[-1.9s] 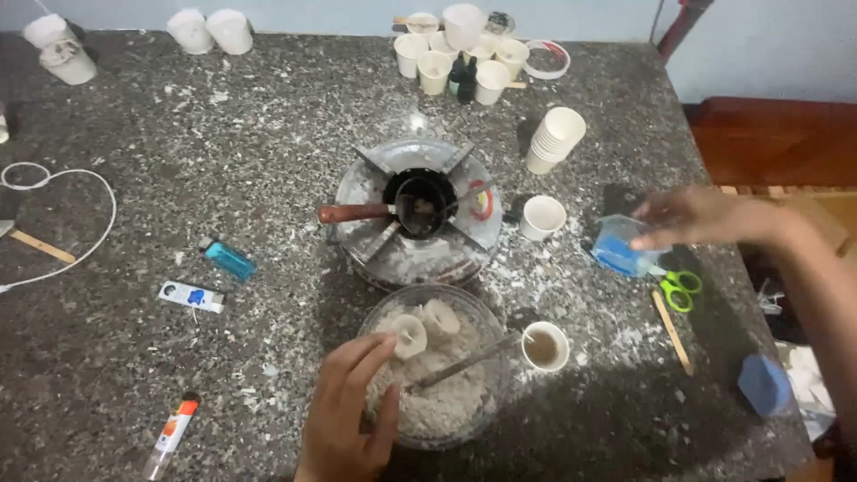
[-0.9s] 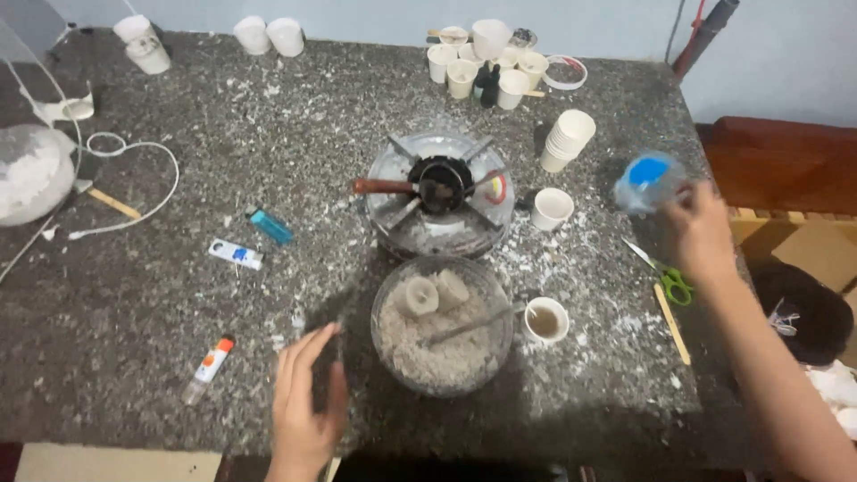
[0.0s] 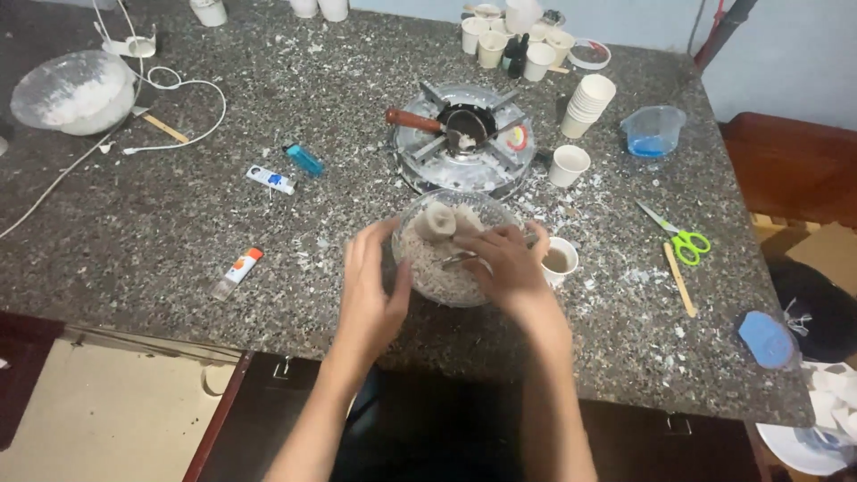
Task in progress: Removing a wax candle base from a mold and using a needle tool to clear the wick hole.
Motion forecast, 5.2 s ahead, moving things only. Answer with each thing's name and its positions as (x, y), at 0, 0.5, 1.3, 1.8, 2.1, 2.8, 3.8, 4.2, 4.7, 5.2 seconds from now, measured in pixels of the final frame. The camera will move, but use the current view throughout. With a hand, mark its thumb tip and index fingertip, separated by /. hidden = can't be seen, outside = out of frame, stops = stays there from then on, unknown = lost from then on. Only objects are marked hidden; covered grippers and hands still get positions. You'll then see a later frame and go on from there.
wax candle with wick: (437, 221) (416, 236) (409, 209) (438, 187) (441, 212) (442, 219) (436, 216) (442, 223) (417, 202) (392, 236)
thin metal tool: (469, 254) (501, 259) (482, 255) (471, 209) (471, 216) (467, 233) (467, 230) (467, 227) (458, 174) (541, 207)
left hand: (407, 263)/(399, 220) (405, 256)/(391, 199) (436, 228)/(402, 191) (460, 212)/(449, 160) (449, 242)/(438, 188) (457, 246)/(446, 190) (451, 246)/(439, 192) (457, 252)/(448, 197) (440, 227)/(417, 179) (415, 253)/(384, 218)
right hand: (465, 264)/(459, 249) (501, 271)/(495, 249) (475, 262)/(470, 245) (467, 225)/(467, 190) (469, 228)/(464, 194) (470, 247)/(467, 198) (471, 248)/(466, 205) (471, 245)/(463, 212) (461, 196)/(445, 186) (525, 227)/(528, 214)

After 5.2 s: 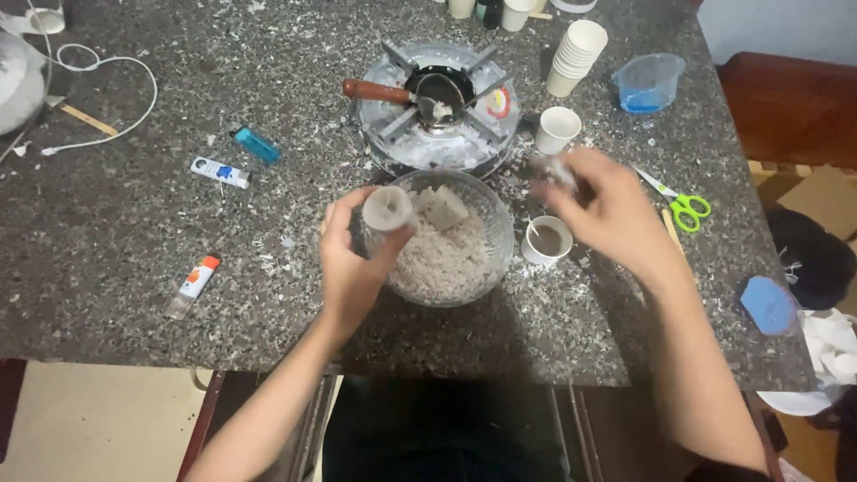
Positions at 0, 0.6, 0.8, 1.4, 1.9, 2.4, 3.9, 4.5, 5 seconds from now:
wax candle with wick: (387, 212) (407, 223) (437, 220) (322, 210) (475, 176) (470, 179) (474, 195) (478, 198) (471, 178)
thin metal tool: (560, 175) (614, 187) (642, 142) (695, 172) (522, 178) (502, 198) (502, 210) (502, 208) (505, 202)
paper cup with brown wax: (546, 240) (594, 203) (619, 159) (613, 151) stops
clear bowl of grey wax shavings: (445, 238) (453, 239) (480, 236) stops
left hand: (414, 230)/(377, 192) (438, 232)/(398, 199) (464, 238)/(432, 204) (341, 216)/(324, 198) (496, 208)/(479, 158) (488, 214)/(476, 163) (471, 189)/(486, 184) (473, 191)/(489, 192) (478, 206)/(465, 159)
right hand: (538, 197)/(541, 181) (576, 228)/(609, 191) (598, 172)/(634, 149) (684, 182)/(669, 153) (528, 193)/(514, 178) (510, 213)/(500, 176) (500, 226)/(497, 184) (496, 218)/(490, 180) (508, 213)/(508, 178)

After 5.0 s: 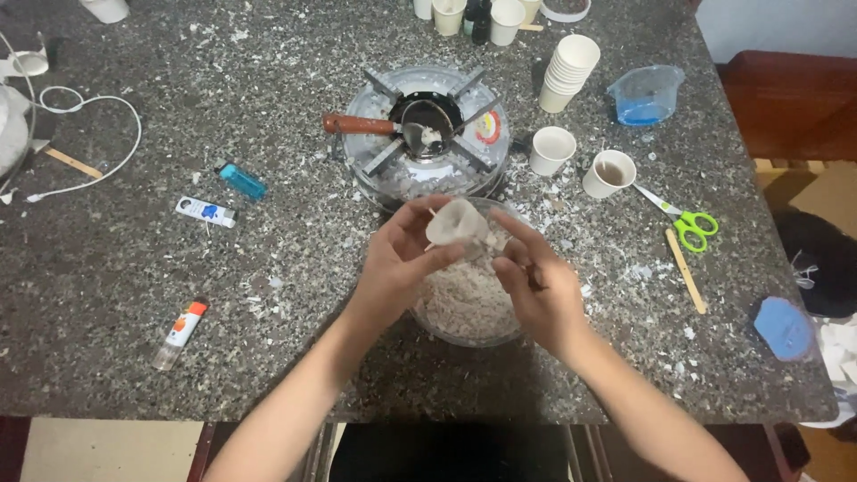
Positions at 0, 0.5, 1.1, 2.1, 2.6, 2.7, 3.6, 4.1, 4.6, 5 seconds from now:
wax candle with wick: (457, 225) (459, 241) (460, 240) (470, 248) (470, 257) stops
thin metal tool: (495, 244) (495, 254) (486, 262) (505, 245) (500, 254) (497, 255) (504, 246) (499, 258) stops
left hand: (464, 256)/(450, 204) (477, 276)/(460, 218) (483, 269)/(463, 215) (492, 282)/(475, 224) (488, 288)/(475, 232) (486, 287)/(475, 231) (488, 288)/(476, 230) stops
right hand: (499, 256)/(498, 218) (492, 256)/(484, 229) (494, 270)/(490, 220) (523, 243)/(504, 263) (509, 249)/(498, 276) (505, 253)/(498, 279) (517, 250)/(505, 274) (501, 260)/(500, 287) (507, 260)/(506, 280) (512, 262)/(510, 285)

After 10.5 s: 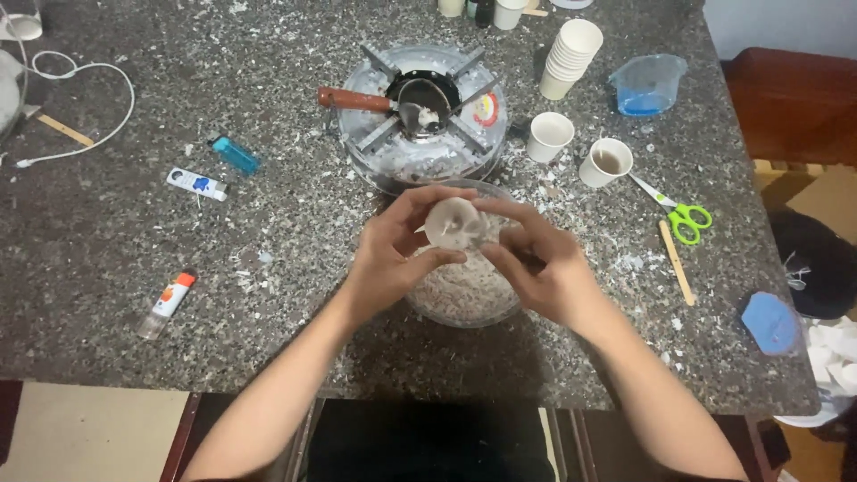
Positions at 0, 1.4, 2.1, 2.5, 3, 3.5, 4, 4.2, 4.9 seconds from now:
thin metal tool: (482, 238) (482, 247) (480, 250) (489, 239) (486, 244) (490, 248) (488, 259) (493, 254) (515, 218)
left hand: (472, 261)/(462, 192) (474, 262)/(469, 195) (476, 263)/(468, 197) (479, 265)/(469, 197) (477, 271)/(467, 203) (476, 271)/(468, 205) (475, 273)/(465, 208) (475, 274)/(464, 209) (475, 233)/(460, 191)
right hand: (488, 248)/(478, 206) (489, 253)/(487, 224) (489, 255)/(485, 225) (493, 243)/(487, 221) (493, 249)/(488, 225) (495, 254)/(492, 225) (492, 265)/(488, 231) (497, 259)/(492, 230) (505, 229)/(507, 212)

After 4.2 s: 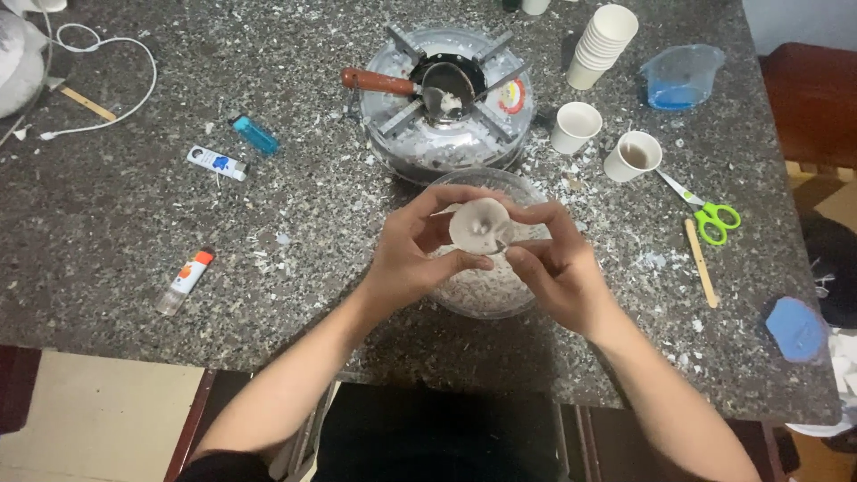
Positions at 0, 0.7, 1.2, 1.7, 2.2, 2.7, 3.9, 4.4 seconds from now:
wax candle with wick: (479, 226) (476, 198) (465, 181) (479, 198) (482, 208) (471, 195) (477, 204) (479, 206)
thin metal tool: (513, 245) (537, 209) (504, 202) (518, 212) (508, 229) (516, 218) (504, 239) (502, 243)
left hand: (497, 264)/(489, 197) (497, 223)/(483, 179) (482, 214)/(462, 139) (486, 222)/(484, 172) (482, 223)/(491, 179) (488, 231)/(478, 168) (494, 236)/(485, 174) (491, 240)/(485, 178)
right hand: (517, 250)/(513, 221) (527, 221)/(529, 203) (518, 207)/(504, 169) (505, 234)/(505, 185) (502, 244)/(511, 198) (510, 229)/(503, 186) (508, 254)/(500, 187) (508, 258)/(499, 187)

